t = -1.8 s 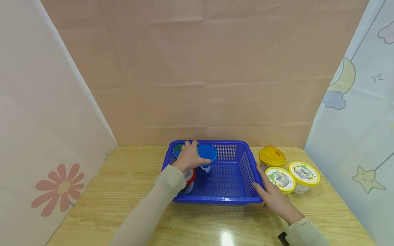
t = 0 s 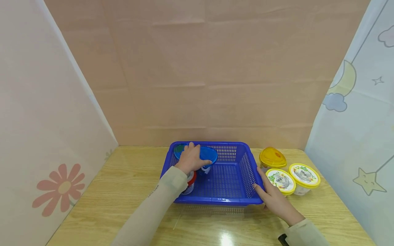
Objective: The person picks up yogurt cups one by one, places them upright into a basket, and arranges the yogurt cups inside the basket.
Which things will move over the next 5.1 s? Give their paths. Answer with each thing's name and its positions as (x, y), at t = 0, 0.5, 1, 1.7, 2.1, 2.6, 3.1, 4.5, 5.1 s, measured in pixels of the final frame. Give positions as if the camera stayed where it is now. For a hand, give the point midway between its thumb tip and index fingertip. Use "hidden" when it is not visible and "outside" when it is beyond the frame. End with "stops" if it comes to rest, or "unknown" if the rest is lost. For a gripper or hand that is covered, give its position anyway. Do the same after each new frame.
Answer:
left hand: (208, 155) (206, 156) (205, 159) (203, 161) (198, 152) (173, 154) (166, 168) stops
right hand: (260, 178) (260, 178) (260, 178) (260, 178) (260, 178) (260, 178) (260, 178) (265, 175) (289, 179)

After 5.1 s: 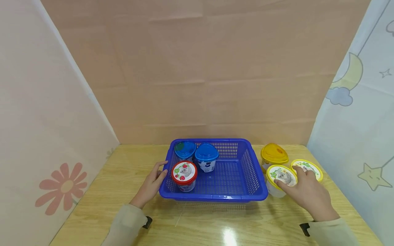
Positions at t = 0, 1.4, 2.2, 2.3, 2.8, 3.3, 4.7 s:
round yogurt cup with yellow-rimmed white lid: (281, 180) (278, 179) (277, 179) (277, 179) (281, 177) (286, 169) (231, 159)
right hand: (291, 175) (288, 183) (288, 180) (288, 180) (292, 178) (297, 171) (237, 159)

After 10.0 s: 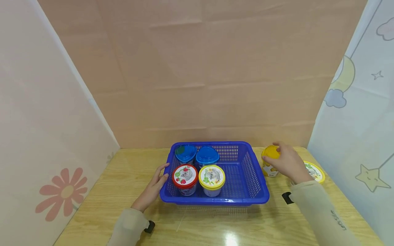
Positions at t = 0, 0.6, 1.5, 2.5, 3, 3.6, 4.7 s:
yogurt cup with yellow triangular lid: (272, 158) (272, 158) (272, 158) (273, 157) (275, 151) (274, 143) (265, 137)
right hand: (272, 151) (283, 155) (281, 158) (281, 156) (283, 150) (282, 142) (272, 136)

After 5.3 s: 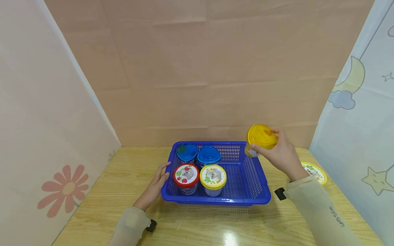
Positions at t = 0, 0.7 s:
yogurt cup with yellow triangular lid: (261, 139) (249, 143)
right hand: (266, 138) (255, 141)

